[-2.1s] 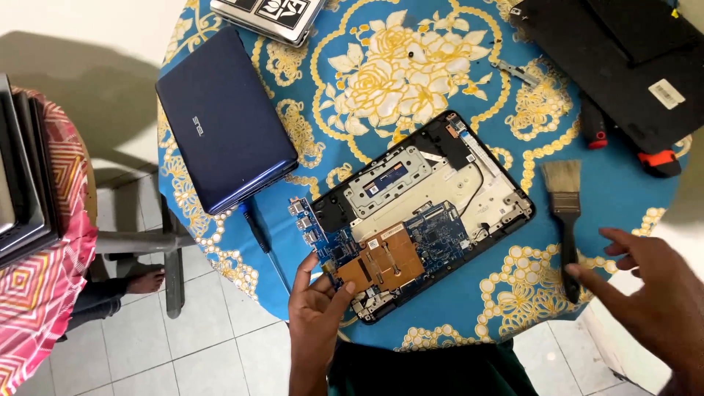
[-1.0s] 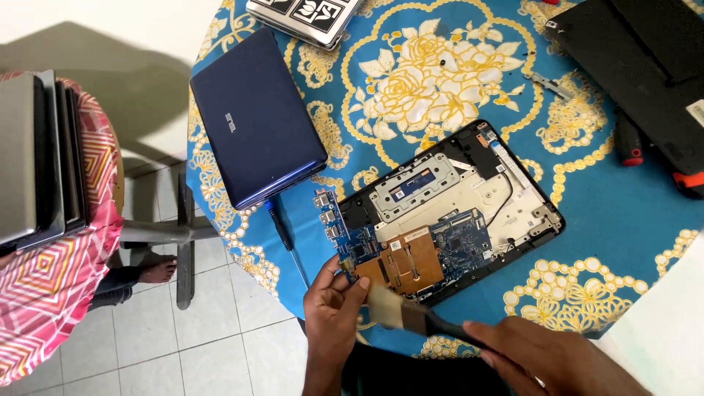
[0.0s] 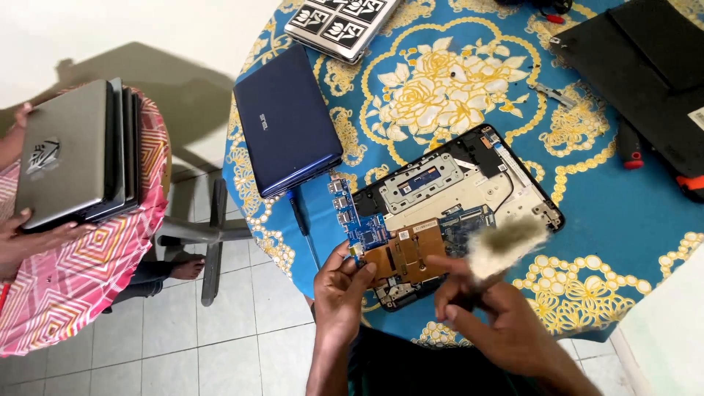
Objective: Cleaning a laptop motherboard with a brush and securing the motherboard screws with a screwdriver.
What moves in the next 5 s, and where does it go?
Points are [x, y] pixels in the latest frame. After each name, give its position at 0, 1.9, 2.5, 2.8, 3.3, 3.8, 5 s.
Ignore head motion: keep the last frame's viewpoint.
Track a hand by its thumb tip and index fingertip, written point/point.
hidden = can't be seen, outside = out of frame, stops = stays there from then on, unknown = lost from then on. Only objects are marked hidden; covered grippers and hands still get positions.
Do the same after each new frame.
black-handled paintbrush: [484, 270] [481, 247] [467, 253] [427, 281] [413, 278] [416, 256] hidden
blue motherboard with copper heatsink: [414, 246] [404, 252] [407, 247] [413, 244] [411, 244] [409, 243] [403, 236]
left hand: [370, 266]/[360, 240] [366, 261]/[361, 235] [369, 255]/[365, 227] [371, 256]/[364, 233] [367, 260]/[347, 239] [361, 263]/[339, 245] [374, 256]/[361, 229]
right hand: [447, 307]/[433, 263] [539, 241]/[525, 218] [472, 257]/[468, 254] [461, 278]/[443, 271] [434, 291]/[418, 287] [448, 271]/[429, 255] unknown

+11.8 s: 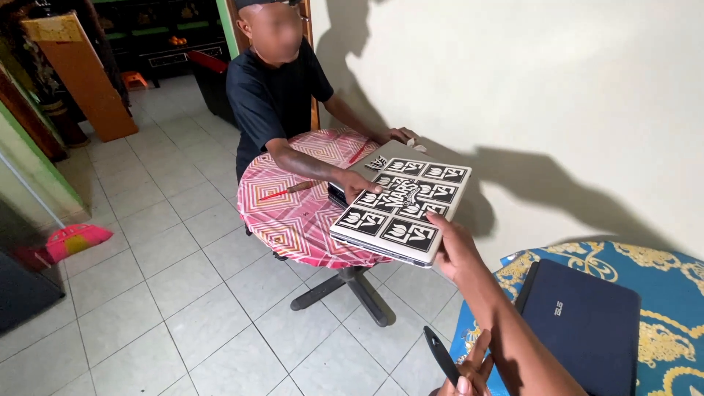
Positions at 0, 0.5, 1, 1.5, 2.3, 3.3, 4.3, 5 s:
black-handled paintbrush: [453, 369] [450, 369] outside outside outside outside outside outside
laptop with black-and-white stickers: [405, 205] [403, 204] [420, 194] [420, 194] [420, 194] hidden hidden hidden
left hand: [468, 369]/[483, 393] [464, 364]/[478, 385] outside outside outside outside outside outside
right hand: [425, 216]/[426, 218] [423, 208]/[422, 206] [509, 309]/[471, 304] unknown

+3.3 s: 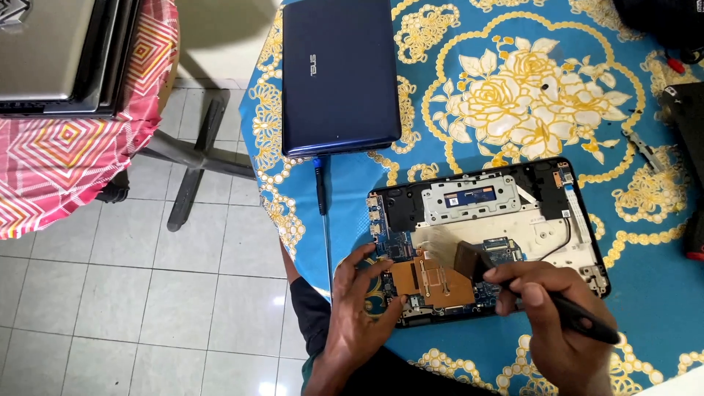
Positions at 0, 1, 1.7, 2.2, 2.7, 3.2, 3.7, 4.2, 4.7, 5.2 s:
black-handled paintbrush: [486, 270] [488, 330] [484, 282] [488, 259] outside [662, 290] [656, 296] [690, 320] [664, 290] [664, 290]
blue and black screwdriver: [322, 205] [322, 205] [322, 205] [322, 205] [322, 205] [322, 205] [322, 205] [315, 203] [546, 338] [564, 301]
left hand: [402, 297]/[389, 262] [398, 285]/[393, 261] [412, 277]/[401, 258] [415, 275]/[389, 244] [411, 279]/[390, 252] [395, 281]/[379, 259] [346, 253]/[318, 241] [311, 211]/[301, 212] [498, 336]/[511, 314] [420, 271]/[422, 260]
right hand: [529, 287]/[510, 288] [526, 306]/[503, 334] [530, 300]/[502, 303] [538, 272]/[515, 271] outside [653, 348]/[676, 321] [636, 347]/[658, 330] [667, 372]/[686, 358] [566, 338]/[545, 322] [602, 302]/[600, 312]

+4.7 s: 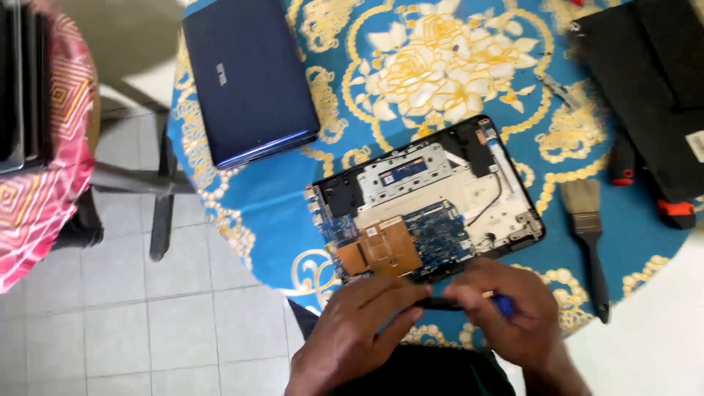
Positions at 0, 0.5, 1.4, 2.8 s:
blue and black screwdriver: [440, 304] [458, 265] [462, 261] [316, 298]
left hand: [409, 309]/[419, 286] [355, 260]/[356, 250] [354, 259]/[354, 245] [347, 264]/[351, 245]
right hand: [466, 298]/[452, 287] [490, 259]/[495, 267] [513, 253]/[513, 263] [363, 339]/[372, 362]

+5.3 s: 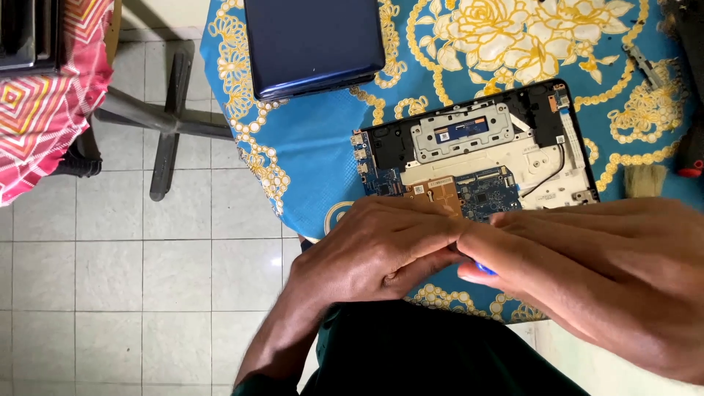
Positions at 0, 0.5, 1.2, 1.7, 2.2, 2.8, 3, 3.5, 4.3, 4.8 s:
blue and black screwdriver: [475, 262] [495, 209] [482, 193] [481, 193] [455, 194] [484, 195] [483, 191] [501, 196] [526, 183] [517, 187]
left hand: [459, 258]/[462, 245] [393, 210]/[396, 180] [393, 217]/[397, 196] [393, 216]/[398, 198] [459, 208]/[467, 183] [461, 213]/[471, 182] [467, 207]/[462, 170] [478, 217]/[477, 179] [489, 206]/[497, 171] [490, 205]/[495, 174]
right hand: [474, 276]/[447, 219] [511, 244]/[524, 189] [516, 224]/[516, 175] [512, 219]/[510, 180] [501, 191]/[472, 124] [442, 223]/[472, 105] [454, 207]/[479, 133] [494, 215]/[504, 146] [513, 196]/[526, 127] [509, 183]/[484, 137]

